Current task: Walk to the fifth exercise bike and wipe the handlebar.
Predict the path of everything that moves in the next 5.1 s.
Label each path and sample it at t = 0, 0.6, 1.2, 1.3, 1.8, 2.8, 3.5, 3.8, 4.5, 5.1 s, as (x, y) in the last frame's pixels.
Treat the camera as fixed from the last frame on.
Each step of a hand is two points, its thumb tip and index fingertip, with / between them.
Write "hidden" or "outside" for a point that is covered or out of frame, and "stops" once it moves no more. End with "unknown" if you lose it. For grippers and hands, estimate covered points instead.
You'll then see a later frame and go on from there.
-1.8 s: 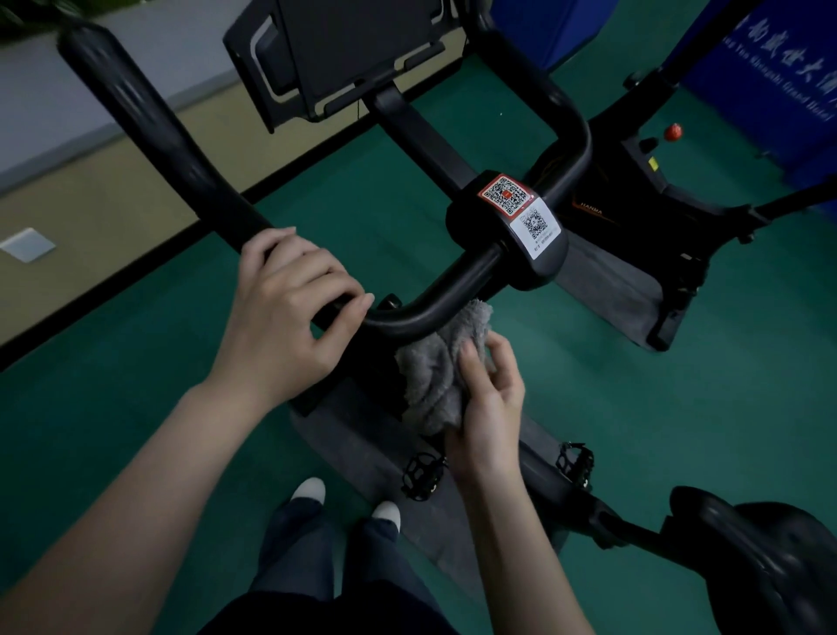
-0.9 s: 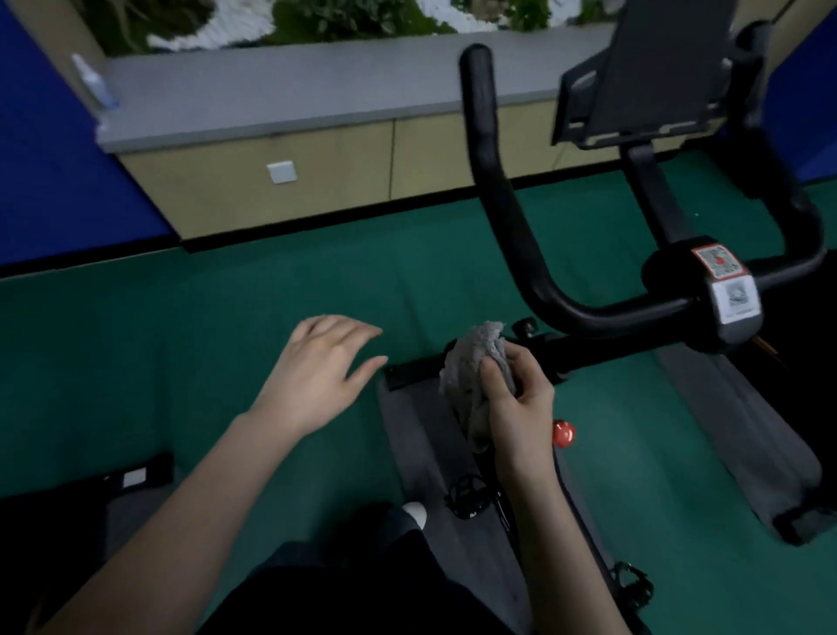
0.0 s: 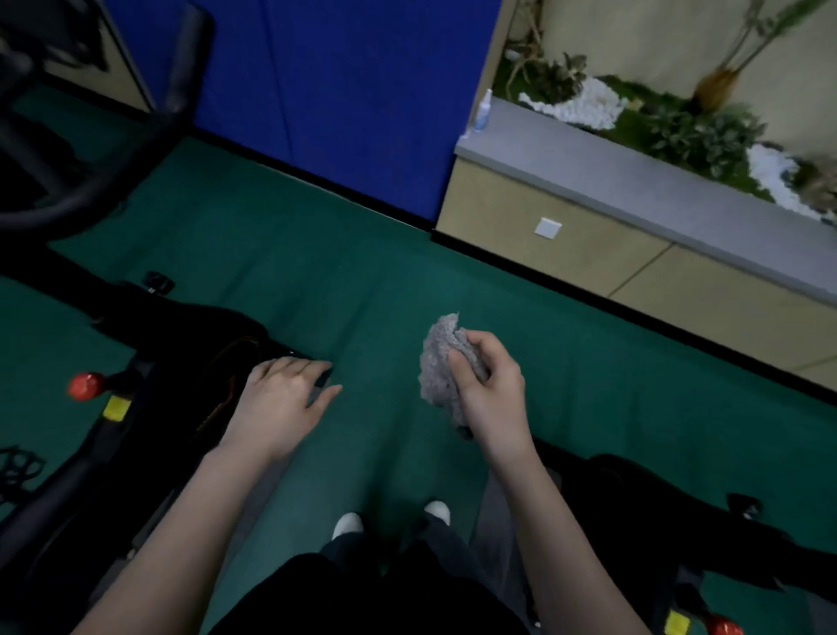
gray cleaning cloth: (447, 367) (311, 345) (204, 361) (163, 374) (12, 428) outside outside outside outside outside
left hand: (340, 380)/(333, 355) (204, 411)/(181, 392) (82, 446)/(60, 429) (43, 461)/(27, 438) outside outside outside outside outside outside
right hand: (450, 349)/(451, 338) (302, 331)/(294, 316) (196, 341)/(186, 328) (153, 357)/(144, 343) (18, 415)/outside outside outside outside outside outside

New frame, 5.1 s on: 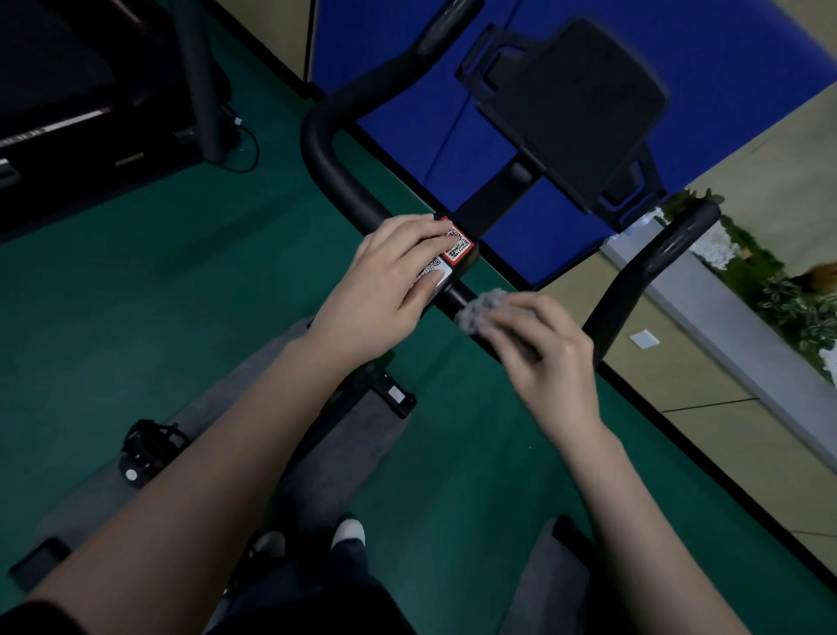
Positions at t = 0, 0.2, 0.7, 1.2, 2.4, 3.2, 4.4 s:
gray cleaning cloth: (489, 316) (487, 281) (510, 312) (508, 305) (428, 355) (452, 378) (578, 392)
left hand: (435, 270)/(448, 238) (436, 270)/(450, 237) (438, 270)/(451, 240) (435, 267)/(448, 238) (436, 265)/(451, 238) (453, 273)/(469, 250) (520, 328)/(499, 310)
right hand: (485, 320)/(485, 313) (474, 271)/(472, 278) (480, 292)/(488, 295) (490, 295)/(495, 300) (430, 327)/(436, 318) (460, 354)/(466, 348) (579, 377)/(594, 377)

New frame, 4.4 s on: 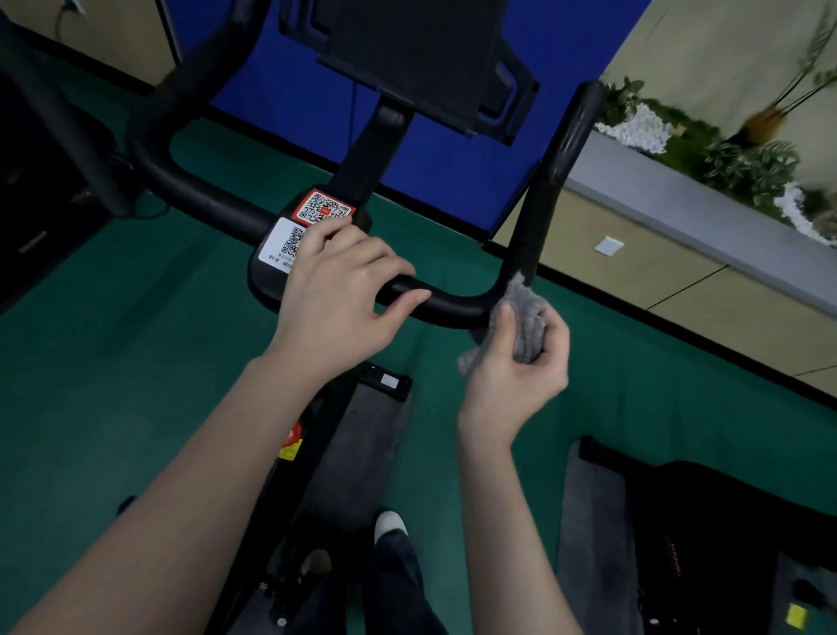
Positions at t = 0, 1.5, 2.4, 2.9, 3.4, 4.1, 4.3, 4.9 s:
gray cleaning cloth: (513, 325) (504, 270) (527, 312) (496, 318) (513, 314) (508, 237) (495, 254) (491, 259)
left hand: (428, 280)/(408, 269) (430, 282)/(407, 270) (428, 277)/(406, 269) (463, 278)/(445, 263) (490, 291)/(473, 287) (497, 292)/(473, 300) stops
right hand: (508, 309)/(524, 304) (476, 272)/(480, 263) (530, 299)/(540, 287) (522, 290)/(522, 278) (521, 296)/(510, 289) (500, 237)/(491, 232) (487, 255)/(481, 256) (479, 259)/(491, 254)

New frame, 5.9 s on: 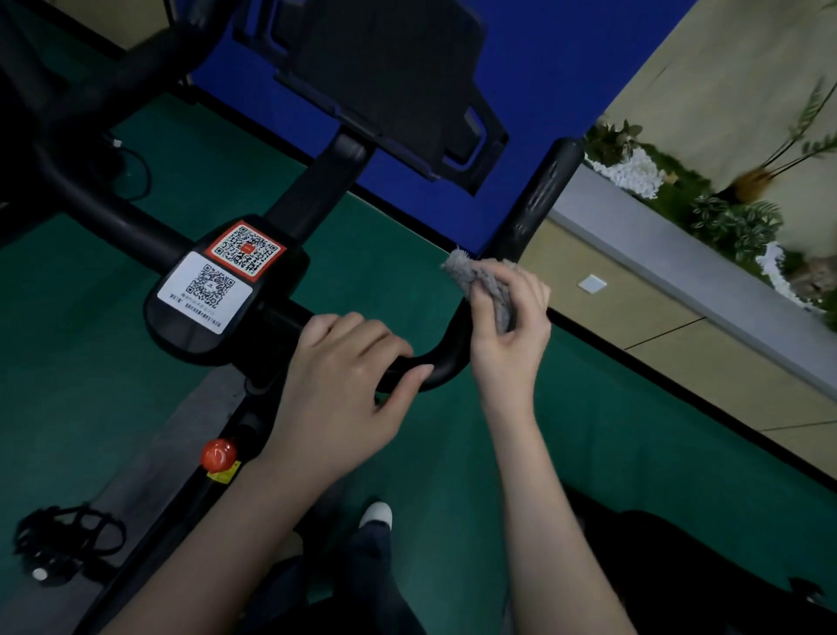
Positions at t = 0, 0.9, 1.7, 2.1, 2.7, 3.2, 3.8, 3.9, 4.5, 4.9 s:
gray cleaning cloth: (484, 285) (509, 317) (500, 301) (521, 257) (483, 241) (475, 244) (524, 189) (531, 196) (536, 233) (539, 243)
left hand: (424, 355)/(403, 358) (480, 329)/(465, 301) (490, 306)/(467, 288) (500, 291)/(480, 263) (502, 290)/(479, 269) (501, 290)/(476, 272) (516, 262)/(490, 230) (514, 260)/(491, 231) (505, 264)/(487, 241) (514, 264)/(493, 241)
right hand: (479, 291)/(471, 275) (499, 320)/(498, 309) (494, 303)/(484, 297) (511, 257)/(524, 236) (483, 235)/(482, 234) (468, 231)/(486, 233) (539, 192)/(525, 174) (536, 211)/(531, 181) (538, 241)/(541, 228) (527, 250)/(523, 238)

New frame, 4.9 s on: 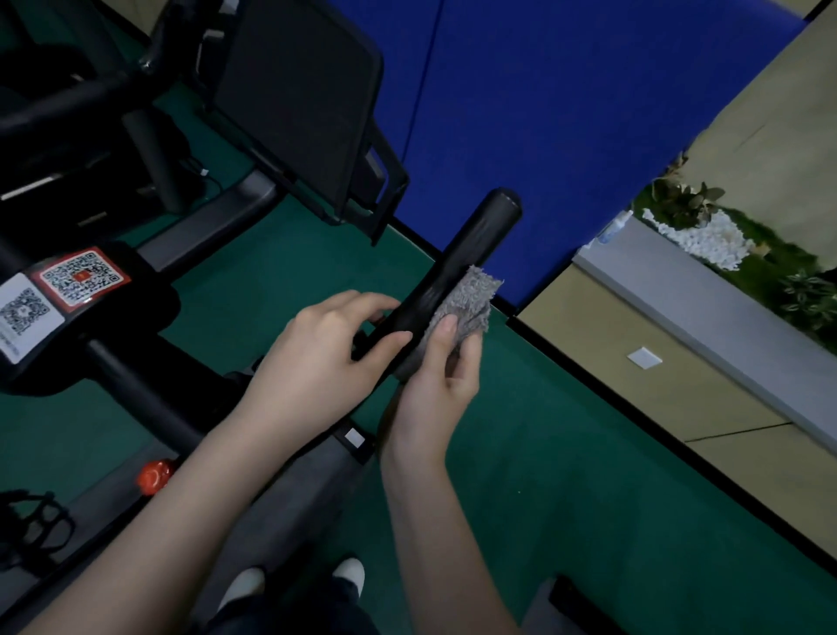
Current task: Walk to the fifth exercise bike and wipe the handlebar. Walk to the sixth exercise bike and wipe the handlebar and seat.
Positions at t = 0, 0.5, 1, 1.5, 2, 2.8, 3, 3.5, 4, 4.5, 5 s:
gray cleaning cloth: (460, 310) (485, 285) (492, 242) (482, 192) (431, 258) (527, 216) (514, 209) (479, 298) (577, 381) (764, 482) (734, 393)
left hand: (409, 333)/(402, 302) (411, 333)/(408, 305) (437, 305)/(425, 265) (436, 314)/(430, 272) (439, 321)/(414, 289) (436, 317)/(428, 276) (438, 317)/(429, 274) (435, 321)/(427, 276) (514, 317)/(495, 282) (657, 445)/(643, 399) (619, 357)/(604, 335)
right hand: (446, 317)/(438, 302) (471, 295)/(476, 279) (488, 262)/(524, 216) (484, 193)/(464, 176) (418, 276)/(407, 277) (535, 219)/(531, 208) (529, 211)/(523, 192) (473, 292)/(466, 273) (585, 373)/(580, 349) (772, 476)/(775, 463) (738, 385)/(744, 379)

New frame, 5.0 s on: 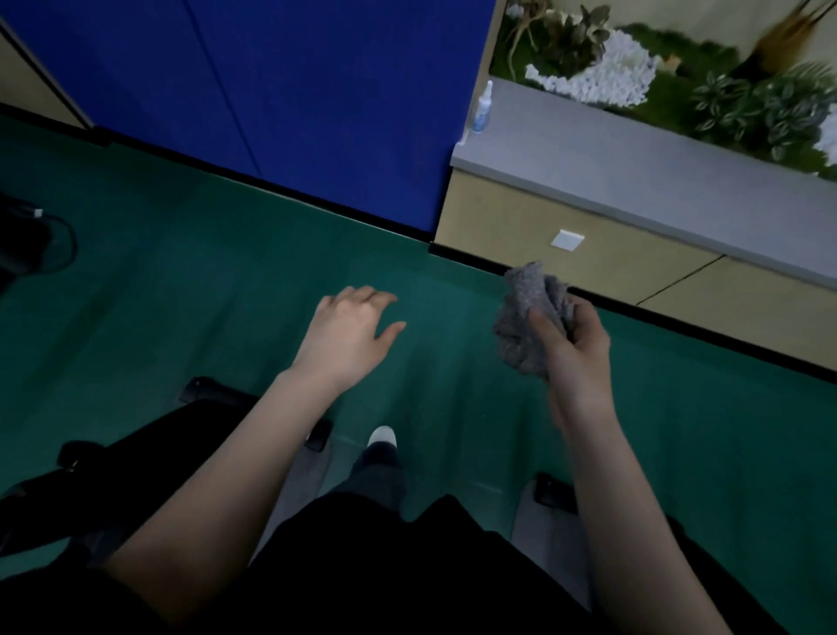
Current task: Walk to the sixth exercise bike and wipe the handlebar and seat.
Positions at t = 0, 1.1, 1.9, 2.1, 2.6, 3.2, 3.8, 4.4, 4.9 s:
gray cleaning cloth: (531, 319) (416, 79) (149, 15) (99, 14) outside outside outside outside outside
left hand: (401, 319)/(391, 291) (316, 174)/(292, 180) (132, 133)/(109, 150) (109, 143)/(87, 164) (29, 118)/(14, 150) outside outside outside outside
right hand: (533, 307)/(538, 298) (411, 69)/(410, 66) (138, 7)/outside (86, 5)/outside outside outside outside outside outside

